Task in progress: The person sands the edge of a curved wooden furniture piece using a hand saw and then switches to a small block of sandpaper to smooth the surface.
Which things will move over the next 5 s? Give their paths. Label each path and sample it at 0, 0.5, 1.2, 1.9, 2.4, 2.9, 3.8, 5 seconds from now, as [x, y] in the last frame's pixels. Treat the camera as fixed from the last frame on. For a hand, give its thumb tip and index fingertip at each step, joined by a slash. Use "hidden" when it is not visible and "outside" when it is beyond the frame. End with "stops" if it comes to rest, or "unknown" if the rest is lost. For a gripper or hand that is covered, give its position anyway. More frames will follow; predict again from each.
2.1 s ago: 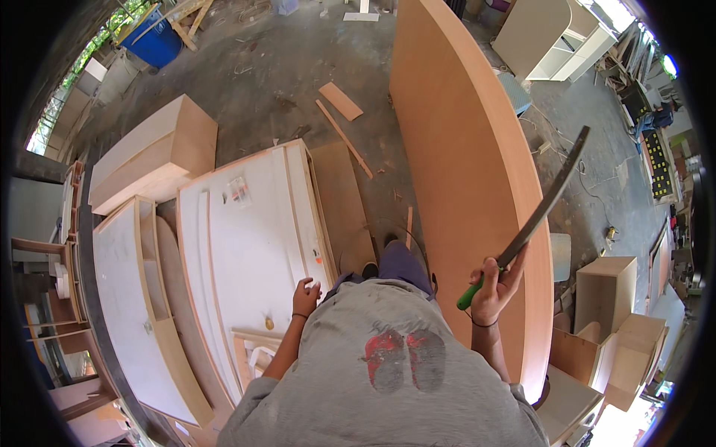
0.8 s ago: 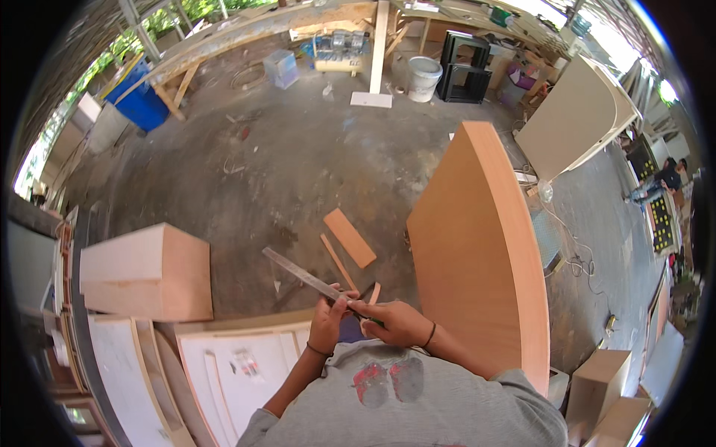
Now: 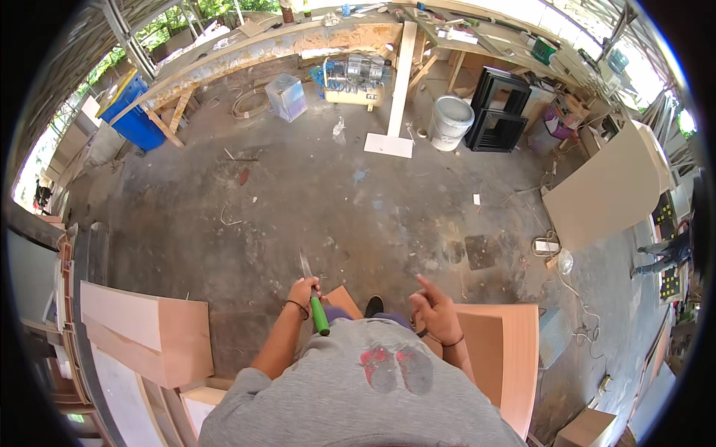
long metal file with green handle: [312, 293] [318, 163] [379, 65] [364, 30] [367, 29] [378, 19] [378, 19] hidden
small wooden sanding block with sandpaper: hidden [505, 52] [505, 52] [505, 52] [505, 52] [505, 52] [457, 39] [455, 131]
left hand: [316, 277]/[314, 281] [319, 178]/[319, 178] [374, 79]/[373, 81] [363, 39]/[359, 38] [363, 36]/[359, 36] [374, 65]/[367, 65] [440, 36]/[434, 39] [463, 119]/[454, 123]
right hand: [415, 300]/[416, 279] [430, 282]/[431, 282] [451, 216]/[451, 220] [467, 177]/[468, 183] [471, 148]/[474, 155] [508, 70]/[512, 73] [463, 41]/[464, 32] [473, 114]/[466, 112]

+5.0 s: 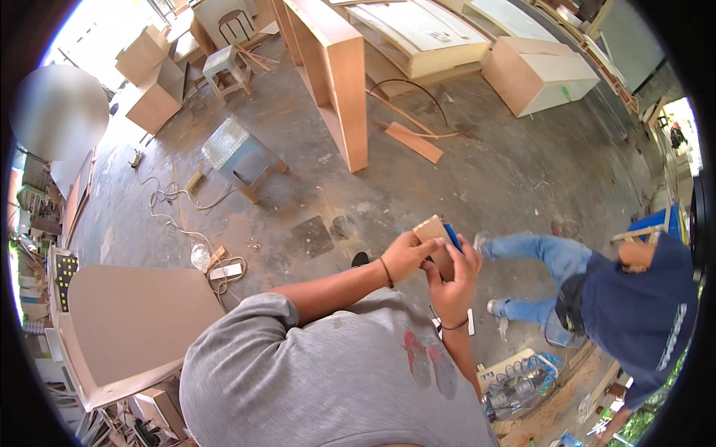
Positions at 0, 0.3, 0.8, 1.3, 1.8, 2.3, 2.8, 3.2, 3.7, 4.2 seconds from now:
small wooden sanding block with sandpaper: [437, 245] [374, 190] [366, 125] [392, 91] [363, 79] [371, 70] [366, 67] [381, 59] [341, 77] [379, 58]
left hand: [442, 244]/[445, 249] [376, 183]/[378, 187] [369, 110]/[374, 117] [354, 28]/[353, 22] [368, 44]/[361, 49] stops
right hand: [429, 265]/[447, 245] [369, 201]/[381, 177] [370, 122]/[375, 104] [373, 80]/[389, 71] [343, 65]/[359, 62] [355, 60]/[368, 58] [347, 57]/[357, 56] [359, 54]/[369, 51] [336, 59]/[349, 57] [353, 54]/[365, 51]

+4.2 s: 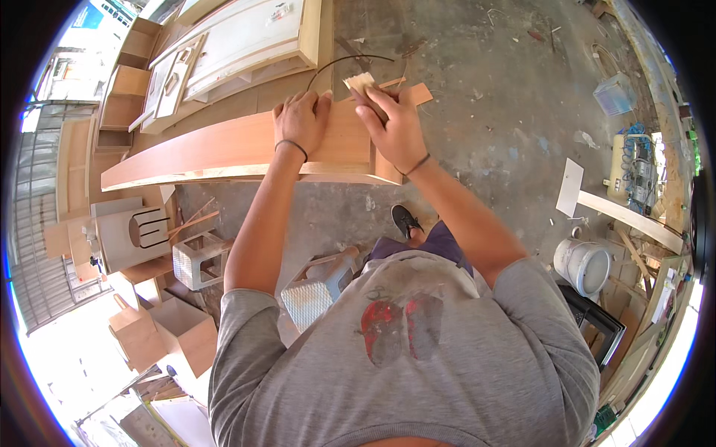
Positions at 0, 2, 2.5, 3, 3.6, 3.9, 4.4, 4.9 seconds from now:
small wooden sanding block with sandpaper: [366, 95] [368, 126] [410, 50] [513, 79] [372, 116] [362, 123] [284, 143] [239, 140]
left hand: [327, 97]/[316, 110] [330, 96]/[319, 107] [328, 104]/[314, 106] [451, 141]/[443, 119] [259, 146]/[232, 176] [257, 156]/[240, 196] [250, 174]/[251, 211] [246, 172]/[248, 211]
right hand: [362, 132]/[366, 111] [374, 149]/[369, 131] [414, 66]/[413, 53] [511, 81]/[504, 76] [396, 115]/[371, 106] [387, 128]/[359, 122] [311, 141]/[292, 140] [257, 136]/[244, 142]

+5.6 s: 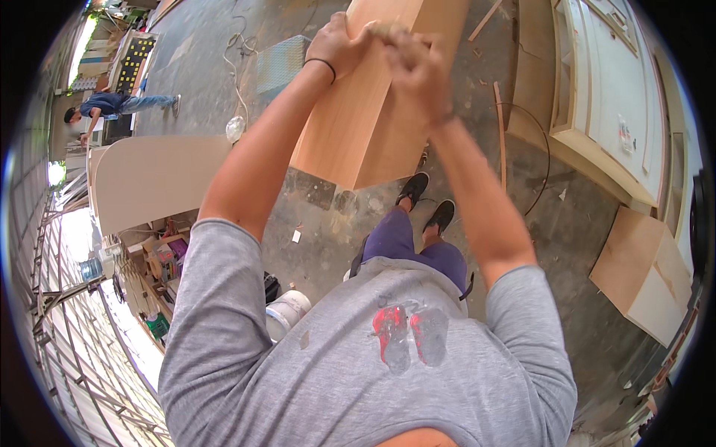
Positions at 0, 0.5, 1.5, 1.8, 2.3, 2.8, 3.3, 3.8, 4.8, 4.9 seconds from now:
small wooden sanding block with sandpaper: [390, 37] [355, 145] [351, 147] [347, 165] [364, 116] [408, 198] [459, 198] [470, 200] [364, 112] [342, 171]
left hand: [378, 26]/[347, 27] [378, 33]/[345, 32] [371, 26]/[341, 24] [374, 25]/[345, 22] [375, 25]/[344, 24] [371, 47]/[344, 27] [366, 173]/[356, 170] [356, 174]/[353, 173] [311, 89]/[314, 95] [311, 90]/[312, 97]
right hand: [395, 54]/[391, 39] [366, 150]/[365, 142] [358, 160]/[351, 142] [357, 181]/[353, 162] [365, 141]/[360, 122] [409, 220]/[409, 201] [451, 216]/[459, 193] [459, 217]/[471, 195] [359, 148]/[353, 133] [347, 182]/[346, 163]

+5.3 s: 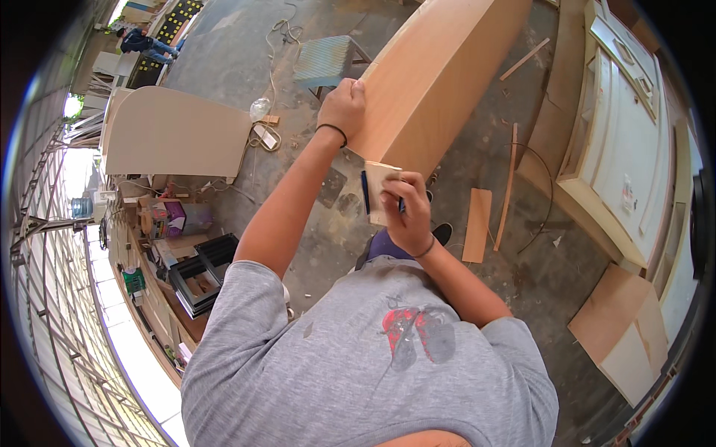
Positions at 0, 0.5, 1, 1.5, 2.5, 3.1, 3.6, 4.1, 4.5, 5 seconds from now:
small wooden sanding block with sandpaper: [381, 192] [461, 183] [456, 165] [403, 115] [407, 85] [473, 5] [406, 80] [418, 72] [434, 41] outside
left hand: [360, 83]/[357, 89] [438, 173]/[426, 139] [448, 172]/[464, 157] [378, 67]/[364, 78] [354, 87]/[344, 100] [355, 84]/[344, 97] [351, 91]/[342, 107] [357, 93]/[341, 108] [352, 98]/[336, 110] [353, 99]/[336, 112]
right hand: [385, 195]/[381, 186] [469, 187]/[479, 167] [444, 193]/[461, 166] [395, 137]/[399, 118] [416, 91]/[419, 77] [458, 28]/[457, 23] [410, 97]/[407, 74] [437, 73]/[431, 61] [442, 55]/[438, 39] [467, 20]/[466, 2]

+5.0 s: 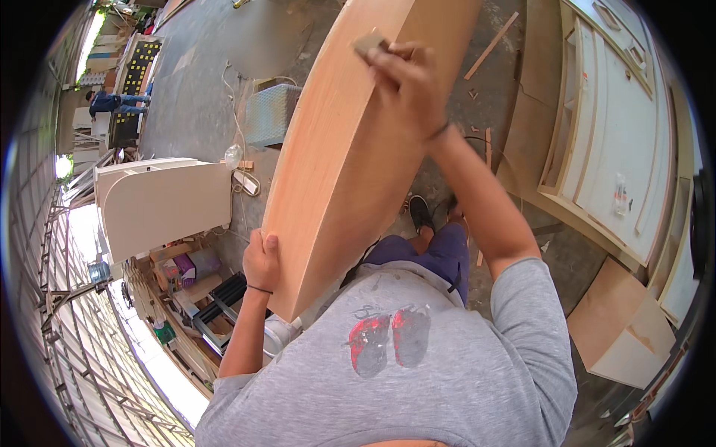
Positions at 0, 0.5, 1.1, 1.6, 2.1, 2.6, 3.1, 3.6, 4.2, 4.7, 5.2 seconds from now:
small wooden sanding block with sandpaper: [373, 50] [321, 156] [335, 115] outside outside [386, 14] [371, 83] [378, 73] outside [395, 0] [378, 38]
left hand: [272, 234]/[268, 234] [274, 213]/[268, 226] [288, 138]/[280, 154] [297, 132]/[285, 155] [294, 136]/[286, 157] [284, 144]/[281, 164] [293, 147]/[288, 168] [305, 145]/[296, 167] [303, 134]/[294, 155] [294, 137]/[287, 157] [303, 96]/[291, 107]
right hand: [365, 99]/[358, 71] [338, 173]/[329, 152] [349, 110]/[344, 95] [379, 42]/[378, 30] outside [393, 18]/[399, 16] [384, 54]/[392, 68] [389, 59]/[398, 55] [407, 8]/outside [393, 28]/[385, 16] [389, 34]/[393, 40]

